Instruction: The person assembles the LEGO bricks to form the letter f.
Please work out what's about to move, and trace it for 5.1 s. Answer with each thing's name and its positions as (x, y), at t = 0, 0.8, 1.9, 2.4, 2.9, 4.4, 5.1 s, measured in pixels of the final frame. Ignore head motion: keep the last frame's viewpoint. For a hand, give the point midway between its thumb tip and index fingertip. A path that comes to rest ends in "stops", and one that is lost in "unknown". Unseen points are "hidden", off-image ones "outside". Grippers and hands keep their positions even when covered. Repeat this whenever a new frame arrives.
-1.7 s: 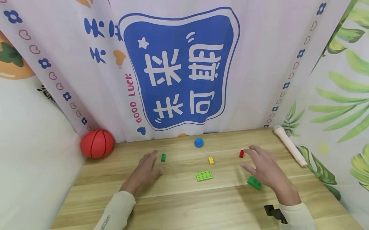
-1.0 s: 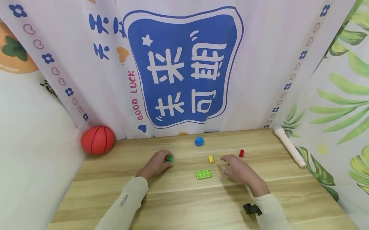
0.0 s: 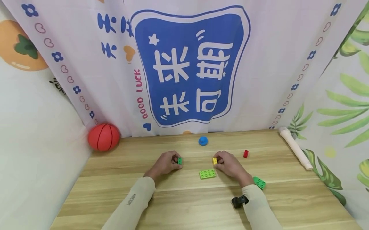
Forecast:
small yellow brick: (215, 161) (210, 154) (179, 159) stops
right hand: (209, 162) (203, 156) (174, 160) (174, 161) (173, 162) (183, 162) (203, 176)

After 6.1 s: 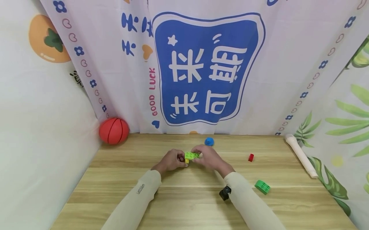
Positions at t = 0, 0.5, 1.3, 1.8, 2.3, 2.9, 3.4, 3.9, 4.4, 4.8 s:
right hand: (187, 157) (183, 157) (184, 158) (184, 158) (184, 158) (183, 158) (194, 154) (241, 146) (242, 156) (244, 158)

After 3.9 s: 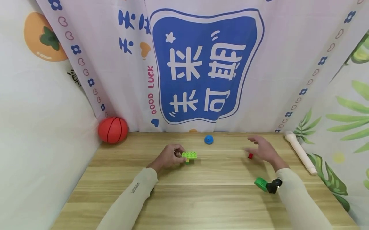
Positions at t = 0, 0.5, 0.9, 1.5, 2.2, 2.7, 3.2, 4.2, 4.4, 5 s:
small red brick: (251, 155) (252, 153) (253, 154) (253, 154) (212, 146) (189, 150) (188, 151) stops
right hand: (241, 144) (242, 153) (244, 155) (245, 156) (206, 147) (182, 151) (181, 152) stops

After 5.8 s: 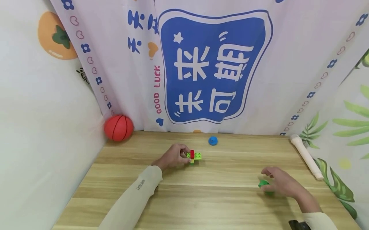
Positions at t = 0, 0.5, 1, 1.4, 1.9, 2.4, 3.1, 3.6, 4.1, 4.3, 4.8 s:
large green curved brick: (264, 185) (266, 185) (264, 184) (258, 179) (220, 154) (197, 148) (219, 159) (224, 166) (218, 153) (208, 147) (194, 149)
right hand: (254, 179) (256, 186) (253, 184) (248, 179) (213, 154) (190, 148) (212, 158) (218, 166) (213, 154) (204, 149) (188, 150)

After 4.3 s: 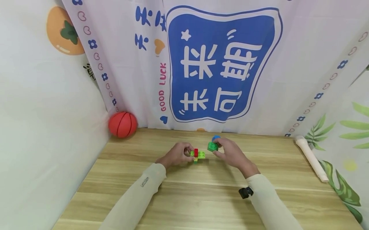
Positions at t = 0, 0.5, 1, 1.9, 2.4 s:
large green curved brick: (213, 146) (198, 147) stops
right hand: (208, 148) (192, 148) (193, 151) (193, 151) (199, 156)

